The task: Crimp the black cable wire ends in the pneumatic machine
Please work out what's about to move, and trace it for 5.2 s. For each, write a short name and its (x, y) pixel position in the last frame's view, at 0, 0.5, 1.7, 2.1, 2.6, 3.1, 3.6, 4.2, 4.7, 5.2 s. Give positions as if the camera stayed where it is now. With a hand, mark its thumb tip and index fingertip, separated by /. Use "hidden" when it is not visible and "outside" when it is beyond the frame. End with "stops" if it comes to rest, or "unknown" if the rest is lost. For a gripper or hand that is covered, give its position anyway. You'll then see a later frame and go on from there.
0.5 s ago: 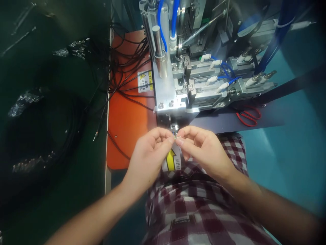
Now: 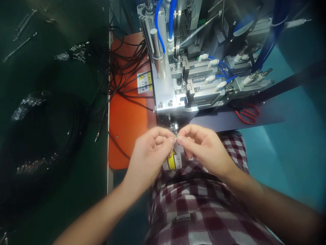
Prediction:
left hand: (177, 137)/(175, 142) (175, 138)/(174, 145) (168, 129)/(173, 128) (167, 130)/(176, 127) (167, 130)/(176, 127) stops
right hand: (174, 140)/(179, 143) (179, 139)/(179, 141) (178, 123)/(181, 131) (179, 124)/(181, 131) (178, 123)/(181, 131) (178, 124)/(181, 131) (181, 125)/(181, 129) (178, 124)/(181, 130) stops

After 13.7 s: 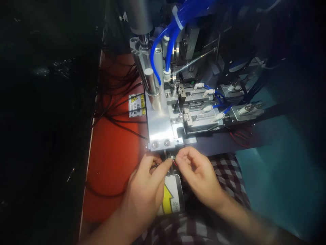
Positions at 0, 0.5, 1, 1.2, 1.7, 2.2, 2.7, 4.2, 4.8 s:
black cable with stripped wire ends: (105, 195) (105, 196) (105, 196) (105, 195) (105, 197) (105, 197) (105, 197) (104, 198) (93, 208)
left hand: (160, 170)/(172, 161) (160, 169)/(172, 161) (160, 169)/(173, 160) (160, 170)/(172, 161) (161, 169)/(172, 161) (161, 169)/(173, 161) (161, 169)/(172, 161) (161, 168)/(172, 161) (180, 183)/(178, 185)
right hand: (178, 159)/(178, 164) (175, 157)/(178, 163) (175, 157)/(178, 164) (175, 158)/(179, 164) (174, 158)/(178, 163) (174, 157)/(179, 163) (175, 157)/(179, 164) (176, 156)/(178, 162) (183, 173)/(184, 182)

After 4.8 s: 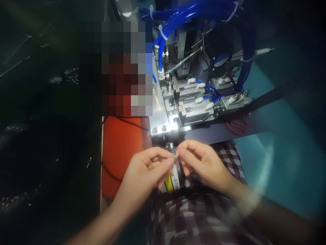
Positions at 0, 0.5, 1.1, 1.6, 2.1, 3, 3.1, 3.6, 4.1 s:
black cable with stripped wire ends: (112, 175) (110, 177) (110, 177) (110, 180) (110, 180) (111, 182) stops
left hand: (176, 159)/(175, 163) (175, 160)/(174, 164) (171, 158)/(170, 166) (175, 160)/(172, 170) (174, 158)/(174, 165) (174, 157)/(172, 164) (174, 157)/(172, 164) (173, 156)/(170, 165) (175, 159)/(173, 164)
right hand: (178, 152)/(179, 159) (174, 157)/(178, 160) (175, 157)/(178, 162) (173, 158)/(177, 161) (175, 157)/(177, 162) stops

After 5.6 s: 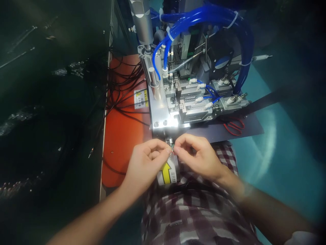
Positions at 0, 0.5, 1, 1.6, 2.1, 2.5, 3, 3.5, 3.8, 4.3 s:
black cable with stripped wire ends: (113, 170) (113, 171) (113, 171) (113, 170) (114, 170) (115, 170) (117, 167) (118, 165) stops
left hand: (173, 149)/(171, 156) (173, 149)/(172, 156) (169, 149)/(171, 151) (172, 149)/(172, 153) (172, 147)/(171, 152) (171, 148)/(172, 151) (161, 148)/(170, 145) (161, 147)/(170, 142) stops
right hand: (175, 149)/(176, 153) (174, 151)/(174, 151) (176, 140)/(179, 147) (173, 148)/(173, 149) (174, 148)/(173, 150) (173, 146)/(176, 153) (172, 142)/(177, 147) (172, 139)/(175, 144) stops

